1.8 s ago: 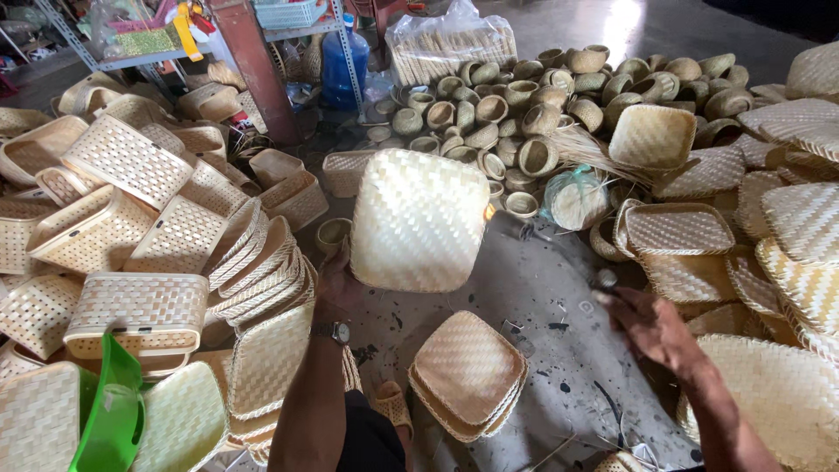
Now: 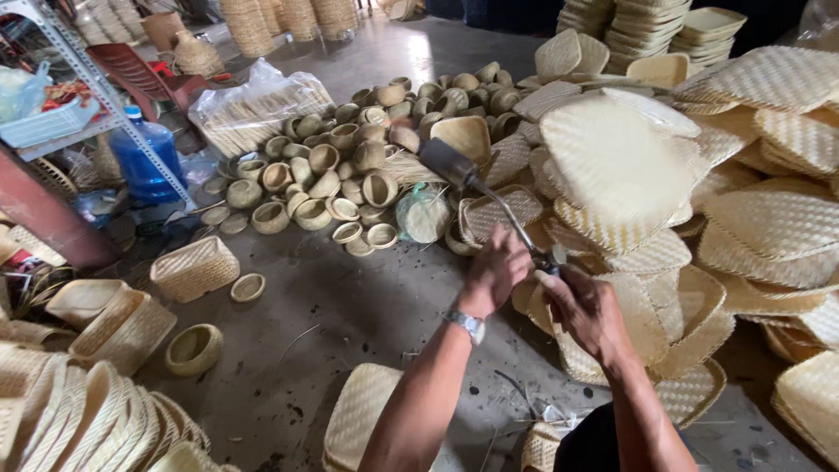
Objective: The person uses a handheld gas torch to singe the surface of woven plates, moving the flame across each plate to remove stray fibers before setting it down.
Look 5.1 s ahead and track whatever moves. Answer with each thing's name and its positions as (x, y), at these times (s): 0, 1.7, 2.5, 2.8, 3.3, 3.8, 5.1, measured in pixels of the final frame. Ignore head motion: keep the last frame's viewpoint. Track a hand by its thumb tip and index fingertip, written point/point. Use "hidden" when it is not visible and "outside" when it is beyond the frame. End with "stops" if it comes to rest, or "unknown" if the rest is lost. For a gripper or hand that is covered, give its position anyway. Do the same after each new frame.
handheld gas torch: (505, 214) (450, 268) (432, 274) (392, 325) (370, 329) (369, 310) (388, 294)
square woven bamboo plate: (367, 414) (367, 414) (318, 278) (265, 263) (212, 288) (224, 293) (247, 311)
right hand: (543, 280)/(542, 294) (498, 305)/(489, 301) (475, 310)/(473, 301) (436, 360)/(437, 340) (416, 360)/(413, 349) (413, 343)/(410, 332) (424, 325)/(426, 311)

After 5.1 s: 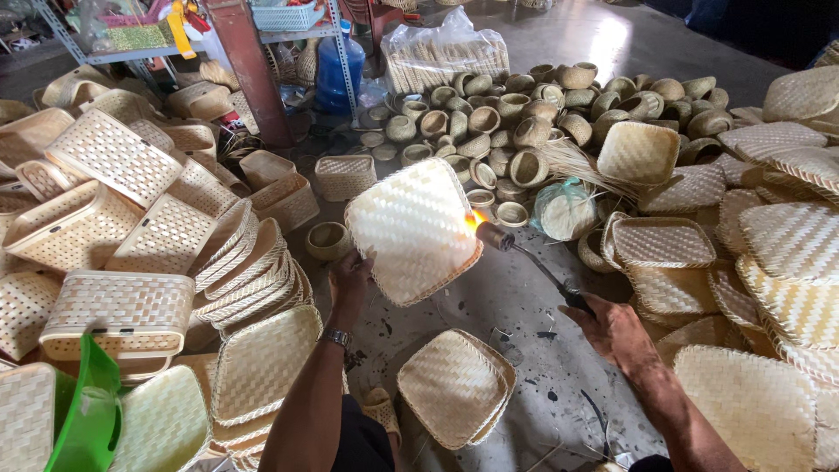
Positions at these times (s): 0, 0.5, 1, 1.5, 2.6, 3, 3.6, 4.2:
handheld gas torch: (540, 269) (541, 259) (512, 247) (548, 273) (574, 239) (537, 246) (492, 318) (516, 302)
square woven bamboo plate: (413, 231) (427, 247) (436, 263) (431, 242) (527, 337) (507, 354) (418, 228) (397, 225)
left hand: (373, 257)/(374, 253) (384, 261)/(383, 264) (392, 268)/(392, 267) (384, 262)/(384, 267) (463, 290)/(452, 260) (462, 295)/(457, 310) (364, 249)/(371, 255) (344, 246)/(352, 253)
right hand: (567, 313)/(571, 302) (567, 306)/(570, 291) (542, 293)/(538, 277) (582, 332)/(580, 320) (581, 314)/(584, 298) (555, 310)/(558, 296) (533, 357)/(539, 350) (549, 346)/(554, 344)

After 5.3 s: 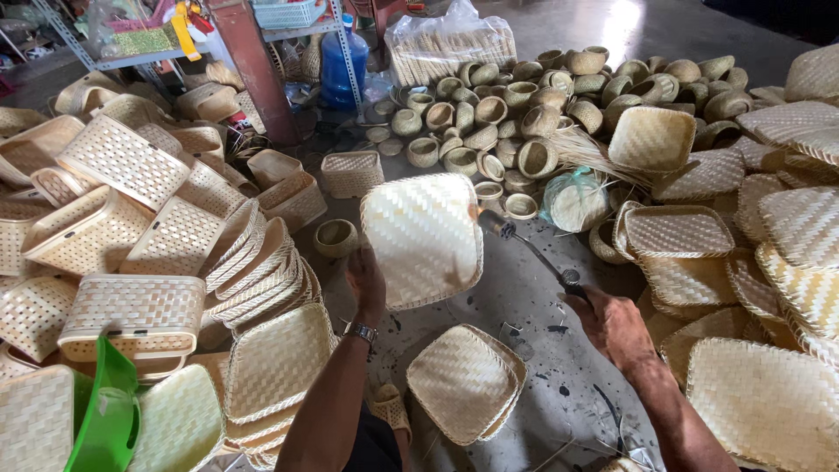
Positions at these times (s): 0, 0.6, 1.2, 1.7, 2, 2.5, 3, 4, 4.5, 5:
handheld gas torch: (540, 256) (483, 245) (591, 245) (576, 242) (585, 247) (569, 275) (536, 275) (493, 281) (480, 293) (474, 310)
square woven bamboo plate: (421, 240) (445, 252) (455, 259) (502, 301) (512, 312) (444, 289) (425, 270) (433, 255) (419, 242) (388, 216)
left hand: (365, 246)/(371, 252) (388, 249)/(393, 260) (383, 254)/(395, 259) (446, 281)/(442, 281) (510, 378)/(508, 359) (424, 275)/(429, 270) (386, 255)/(392, 266) (389, 252)/(397, 252) (365, 247)/(388, 246) (343, 243)/(348, 231)
right hand: (567, 302)/(568, 291) (524, 290)/(520, 281) (582, 310)/(583, 319) (566, 309)/(571, 309) (575, 311)/(577, 314) (588, 326)/(583, 334) (568, 324)/(567, 332) (537, 332)/(527, 316) (528, 339)/(521, 327) (530, 355)/(520, 342)

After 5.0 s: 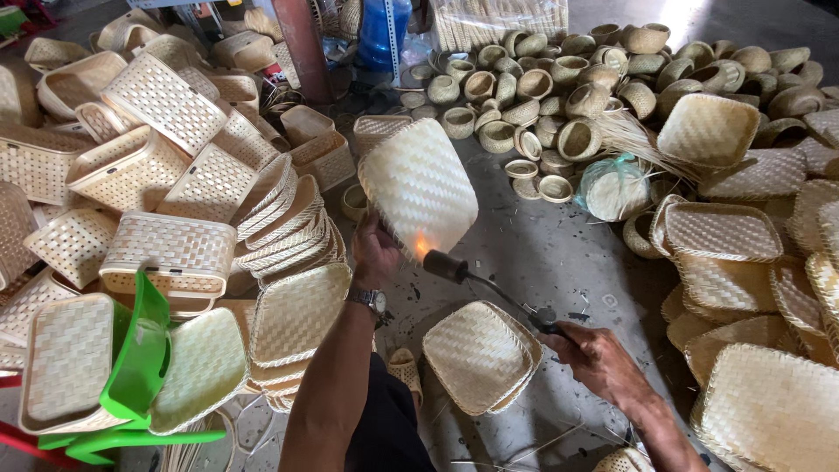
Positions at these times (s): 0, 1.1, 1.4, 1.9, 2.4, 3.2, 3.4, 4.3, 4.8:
handheld gas torch: (498, 291) (584, 279) (602, 234) (589, 297) (577, 279) (576, 289) (578, 249) (608, 288) (601, 268)
square woven bamboo plate: (418, 187) (434, 211) (444, 225) (442, 218) (446, 223) (456, 225) (469, 241) (453, 218) (470, 248)
left hand: (371, 210)/(376, 199) (359, 215)/(372, 204) (369, 219)/(378, 209) (369, 217)/(381, 205) (374, 218)/(382, 206) (394, 219)/(398, 212) (408, 222)/(419, 220) (385, 217)/(392, 206) (419, 233)/(422, 241)
right hand: (552, 342)/(543, 328) (650, 334)/(629, 317) (690, 287)/(651, 281) (646, 347)/(634, 336) (647, 338)/(626, 314) (630, 339)/(614, 335) (649, 305)/(620, 296) (652, 343)/(638, 338) (666, 326)/(640, 314)

